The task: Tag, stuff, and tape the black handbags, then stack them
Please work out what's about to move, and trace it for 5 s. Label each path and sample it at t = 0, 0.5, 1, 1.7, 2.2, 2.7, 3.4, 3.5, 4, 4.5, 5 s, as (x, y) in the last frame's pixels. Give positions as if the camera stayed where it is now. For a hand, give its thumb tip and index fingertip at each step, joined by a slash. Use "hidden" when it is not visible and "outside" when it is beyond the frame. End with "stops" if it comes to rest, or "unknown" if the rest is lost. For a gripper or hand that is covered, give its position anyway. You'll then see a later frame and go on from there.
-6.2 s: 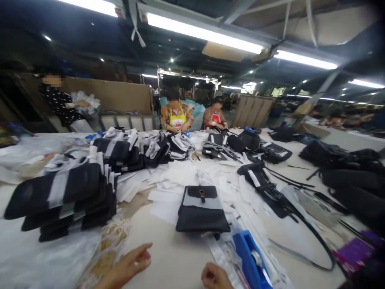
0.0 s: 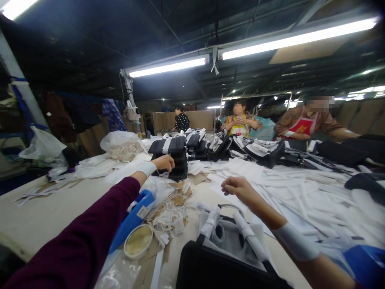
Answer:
brown hang tag with string: (164, 177) (170, 192) (170, 197) (175, 189) (174, 204) (139, 199) (167, 212) (170, 214) (217, 205) (284, 208) (245, 211)
left hand: (174, 163)/(175, 161) (177, 160)/(179, 158) (166, 169)/(169, 167) (161, 174)/(160, 178) (174, 188)/(169, 191) (145, 175)/(142, 177) (161, 169)/(158, 161) (165, 168)/(162, 160) (211, 168)/(209, 156) (237, 173)/(239, 169) (240, 210)/(238, 212)
right hand: (223, 187)/(223, 188) (173, 186)/(169, 175) (171, 186)/(174, 187) (176, 183)/(178, 186) (178, 183)/(178, 186) (180, 190)/(182, 192) (163, 201)/(163, 199) (166, 206)/(167, 204) (209, 182)/(205, 187) (268, 182)/(267, 186) (242, 212)/(245, 211)

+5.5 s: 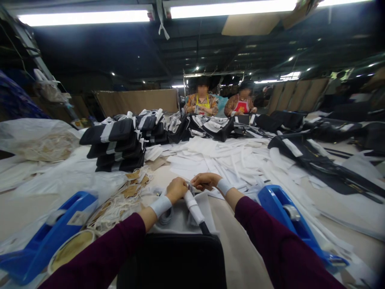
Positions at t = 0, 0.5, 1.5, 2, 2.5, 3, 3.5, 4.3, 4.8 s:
black handbag with white-wrapped handles: (174, 253) (174, 253) (174, 253) (174, 253) (174, 253) (181, 254) (182, 255) (182, 260) (182, 262)
brown hang tag with string: (196, 187) (193, 176) (183, 177) (203, 172) (205, 184) hidden hidden hidden hidden
left hand: (187, 189)/(187, 190) (185, 175)/(182, 174) (184, 172)/(186, 164) (194, 177)/(201, 175) (180, 178)/(183, 174) (153, 205)/(156, 195) (158, 203)/(159, 197) (137, 235)/(147, 233) (144, 237)/(149, 241)
right hand: (192, 188)/(193, 187) (197, 169)/(197, 170) (185, 181)/(187, 180) (199, 175)/(198, 178) (208, 179)/(211, 180) (199, 204)/(199, 192) (198, 200)/(198, 195) (212, 235)/(204, 232) (205, 238)/(202, 239)

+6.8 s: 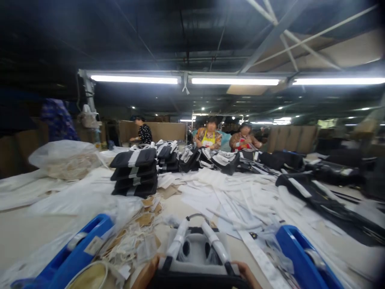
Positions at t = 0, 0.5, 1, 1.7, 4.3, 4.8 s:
black handbag with white-wrapped handles: hidden (201, 267) (198, 288) outside (203, 273) (205, 274)

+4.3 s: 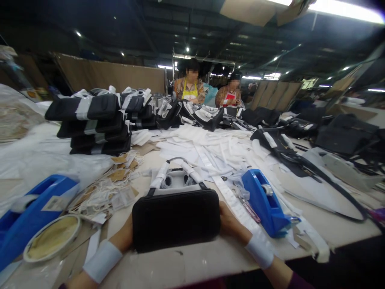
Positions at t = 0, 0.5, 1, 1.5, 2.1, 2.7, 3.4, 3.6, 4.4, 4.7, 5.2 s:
black handbag with white-wrapped handles: (176, 212) (176, 215) (175, 214) (174, 214) (177, 213) (178, 215) (179, 210) (179, 209) (180, 205) (179, 205) (176, 206)
white paper strip: hidden hidden hidden hidden hidden hidden hidden hidden hidden (188, 150) (214, 163)
left hand: (147, 216)/(147, 211) (147, 225)/(151, 213) (147, 212)/(141, 190) (154, 201)/(152, 196) (158, 197)/(155, 200) (159, 198)/(148, 196) (179, 168)/(180, 170) (178, 167)/(181, 167) (179, 166)/(181, 165) (177, 167)/(181, 167) (180, 169)/(181, 168)
right hand: (208, 207)/(208, 208) (207, 212)/(207, 198) (205, 210)/(212, 184) (200, 197)/(201, 188) (199, 194)/(204, 195) (199, 194)/(203, 197) (197, 193)/(201, 195) (197, 194)/(200, 195) (182, 154)/(177, 158) (183, 156)/(181, 159) (225, 171)/(225, 176)

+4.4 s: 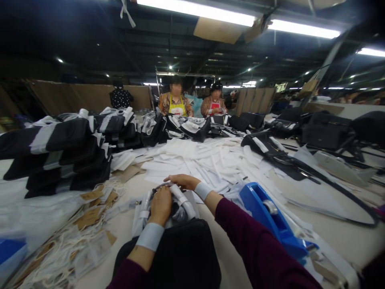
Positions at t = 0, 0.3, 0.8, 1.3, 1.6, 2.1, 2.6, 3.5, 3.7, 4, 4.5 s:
black handbag with white-wrapped handles: (171, 247) (171, 248) (167, 250) (167, 249) (168, 242) (174, 235) (178, 231) (168, 249) (168, 250) (167, 252) (167, 253)
white paper strip: hidden (176, 172) (206, 188) outside hidden hidden hidden hidden hidden hidden hidden
white paper strip: hidden hidden hidden hidden (204, 174) (221, 138) hidden hidden hidden hidden hidden
long clear plastic sleeve: (237, 235) (237, 235) (237, 235) (237, 235) (237, 235) (237, 235) (233, 219) (242, 235) (243, 235) (243, 238) (241, 246)
right hand: (169, 177)/(165, 184) (171, 181)/(169, 184) (220, 198)/(220, 203) (213, 234)/(208, 240) (210, 190)/(206, 186) (214, 139)/(217, 139) (216, 207)/(218, 199) (227, 202)/(224, 202) (227, 201)/(223, 201) (228, 205)/(225, 204) (212, 203)/(208, 192)

